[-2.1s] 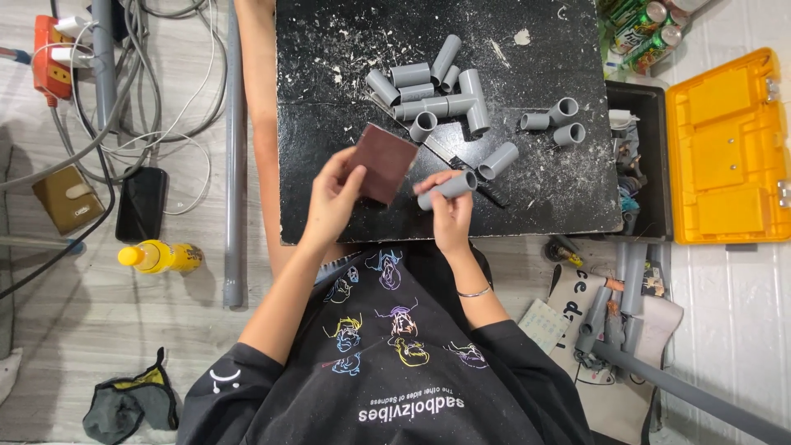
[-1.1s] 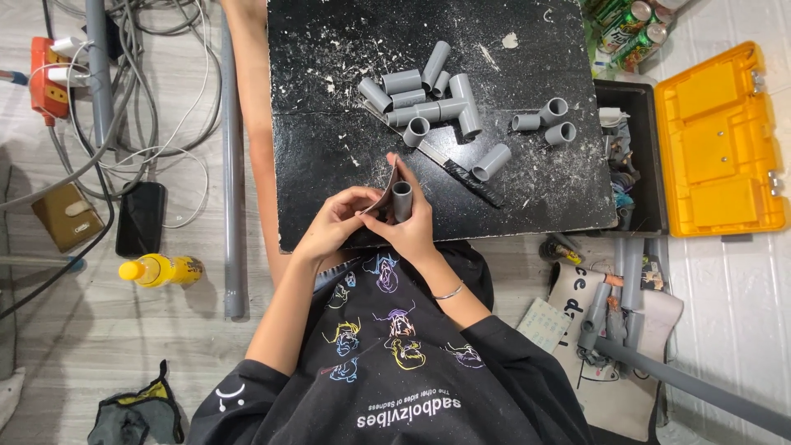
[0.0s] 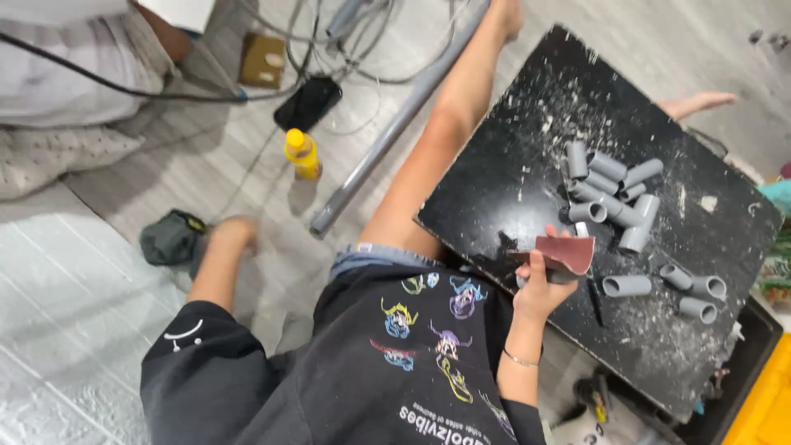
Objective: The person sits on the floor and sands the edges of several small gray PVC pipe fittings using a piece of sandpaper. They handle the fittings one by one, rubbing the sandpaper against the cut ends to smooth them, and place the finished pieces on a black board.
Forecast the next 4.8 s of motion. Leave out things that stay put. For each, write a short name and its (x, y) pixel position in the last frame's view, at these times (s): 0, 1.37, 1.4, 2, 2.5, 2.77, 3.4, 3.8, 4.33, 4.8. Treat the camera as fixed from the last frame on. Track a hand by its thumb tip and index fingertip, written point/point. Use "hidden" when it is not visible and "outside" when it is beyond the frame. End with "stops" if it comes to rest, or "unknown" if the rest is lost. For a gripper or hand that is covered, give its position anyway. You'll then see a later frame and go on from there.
reddish-brown sandpaper: (564, 255) (554, 263) (555, 264) (516, 253) (501, 250) (495, 213) (489, 227) (512, 244) (496, 235) (499, 248)
short gray PVC pipe: hidden hidden hidden (536, 266) (530, 261) (536, 275) (556, 266) (571, 269) (518, 243) (560, 232)
left hand: (244, 234)/(232, 238) (490, 274)/(501, 261) (498, 269)/(509, 253) (510, 252)/(523, 235) (499, 234)/(500, 236) (489, 209)/(493, 193) (476, 210)/(487, 193) (500, 263)/(514, 219) (487, 279)/(483, 248) (479, 268)/(484, 255)
right hand: (541, 242)/(559, 237) (523, 255)/(540, 253) (523, 255)/(540, 250) (493, 253)/(514, 259) (490, 248)/(530, 242) (540, 261)/(545, 250) (552, 266)/(582, 261) (565, 271)/(604, 275) (499, 243)/(526, 227) (542, 232)/(572, 220)

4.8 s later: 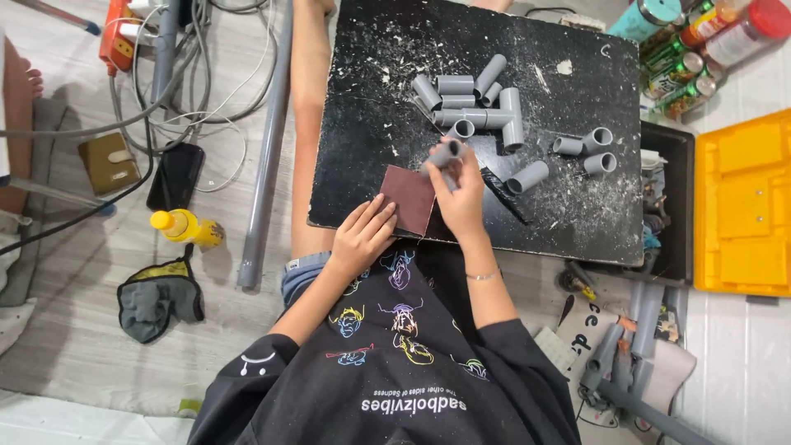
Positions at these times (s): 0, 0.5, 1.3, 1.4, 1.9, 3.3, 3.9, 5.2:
short gray PVC pipe: (441, 157) (467, 210) (419, 198) (416, 201) (434, 177) (421, 190) (463, 202) (389, 177)
left hand: (400, 228)/(396, 215) (397, 226)/(393, 216) (399, 226)/(395, 217) (398, 227)/(395, 217) (396, 226)/(397, 214) (416, 226)/(386, 175) (418, 227)/(376, 173) (400, 230)/(403, 216)
right hand: (427, 166)/(444, 141) (493, 227)/(470, 182) (402, 215)/(415, 194) (403, 213)/(414, 191) (414, 183)/(429, 173) (407, 198)/(414, 187) (442, 210)/(451, 196) (378, 189)/(383, 174)

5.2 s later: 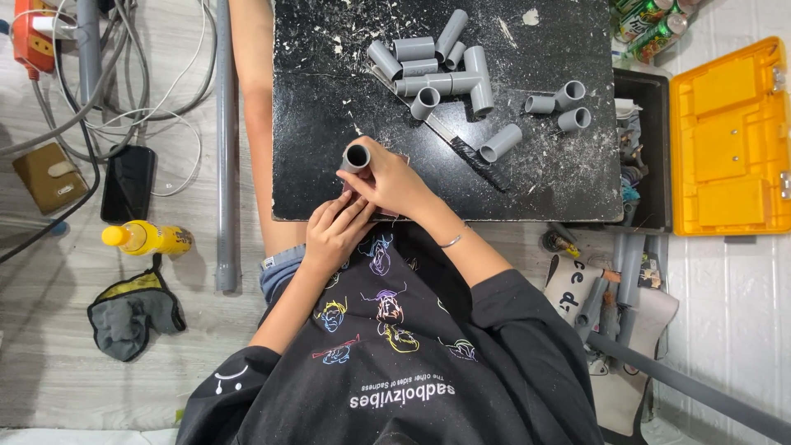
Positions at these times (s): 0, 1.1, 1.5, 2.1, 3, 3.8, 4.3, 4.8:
reddish-brown sandpaper: (374, 182) (368, 180) (363, 186) (378, 172) (372, 183) (370, 169) (370, 160) (373, 161)
short gray PVC pipe: (355, 161) (374, 133) (368, 161) (365, 176) (443, 152) (417, 160) (404, 174) (424, 159)
left hand: (374, 215)/(375, 201) (371, 215)/(375, 198) (357, 221)/(345, 198) (347, 217)/(343, 200) (360, 216)/(333, 184) (351, 174)/(335, 138) (352, 174)/(344, 144) (349, 175)/(346, 145)
right hand: (345, 176)/(348, 158) (354, 153)/(364, 133) (349, 174)/(357, 159) (347, 182)/(355, 172) (431, 147)/(430, 152) (403, 159)/(412, 146) (385, 172)/(393, 151) (409, 161)/(422, 142)

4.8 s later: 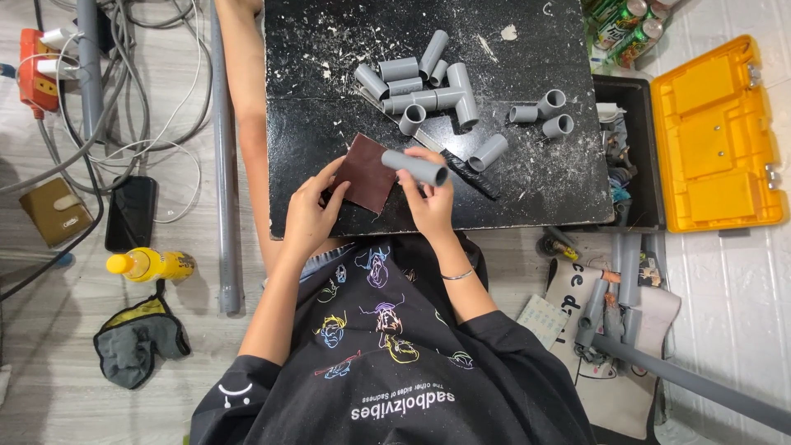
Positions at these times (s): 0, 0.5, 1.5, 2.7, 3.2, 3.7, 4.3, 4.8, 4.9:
short gray PVC pipe: (414, 168) (395, 185) (379, 202) (399, 183) (412, 180) (383, 186) (370, 205) (416, 163) (408, 168)
left hand: (344, 188)/(340, 160) (346, 189)/(345, 162) (342, 187)/(342, 161) (344, 189)/(346, 164) (334, 184)/(332, 159) (337, 185)/(336, 160) (329, 177)/(328, 154) (332, 179)/(328, 155) (334, 180)/(331, 157)
right hand: (400, 171)/(411, 152) (380, 186)/(388, 173) (365, 210)/(371, 192) (385, 183)/(389, 173) (397, 180)/(407, 168) (379, 192)/(372, 176) (362, 211)/(359, 192) (404, 168)/(418, 146) (398, 172)/(411, 150)

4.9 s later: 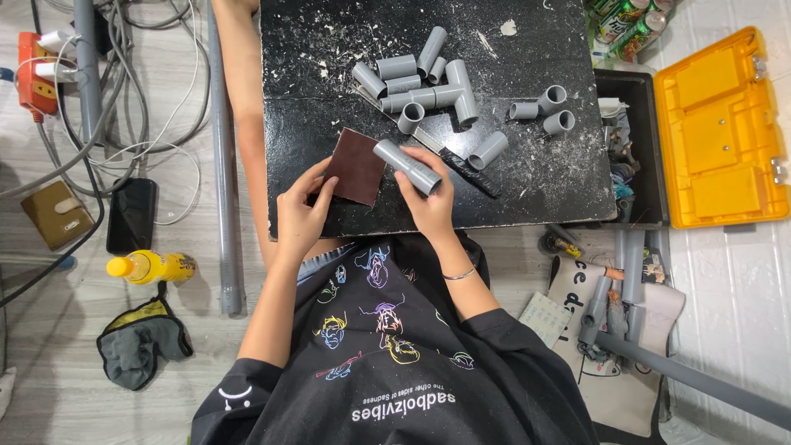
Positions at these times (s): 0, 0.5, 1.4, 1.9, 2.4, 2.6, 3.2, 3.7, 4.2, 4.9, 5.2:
short gray PVC pipe: (407, 167) (385, 179) (379, 196) (386, 174) (387, 177) (388, 177) (400, 168) (392, 171) (385, 175) (398, 176) (386, 175)
right hand: (396, 171)/(409, 149) (375, 188)/(378, 166) (371, 204)/(365, 192) (388, 183)/(394, 167) (386, 187)/(388, 171) (388, 187)/(388, 170) (398, 177)/(399, 163) (394, 179)/(396, 161) (386, 186)/(379, 165) (400, 183)/(401, 165) (383, 186)/(382, 163)

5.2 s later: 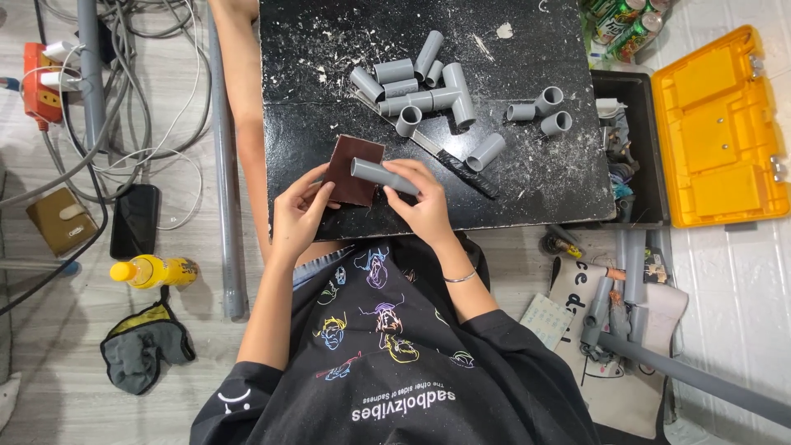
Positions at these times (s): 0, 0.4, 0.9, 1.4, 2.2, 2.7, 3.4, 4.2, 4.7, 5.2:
reddish-brown sandpaper: (353, 171) (350, 170) (355, 168) (358, 176) (361, 177) (363, 178) (362, 183) (361, 185) (359, 173) (350, 166)
short gray PVC pipe: (386, 177) (372, 190) (373, 192) (386, 182) (390, 182) (396, 180) (418, 182) (416, 180) stops
right hand: (383, 188)/(382, 165) (371, 200)/(368, 176) (370, 202)/(368, 178) (382, 192)/(383, 170) (381, 196)/(381, 171) (393, 187)/(391, 167) (429, 177)/(421, 173) (422, 179)/(419, 168) (416, 183)/(412, 166) (414, 182)/(411, 166)

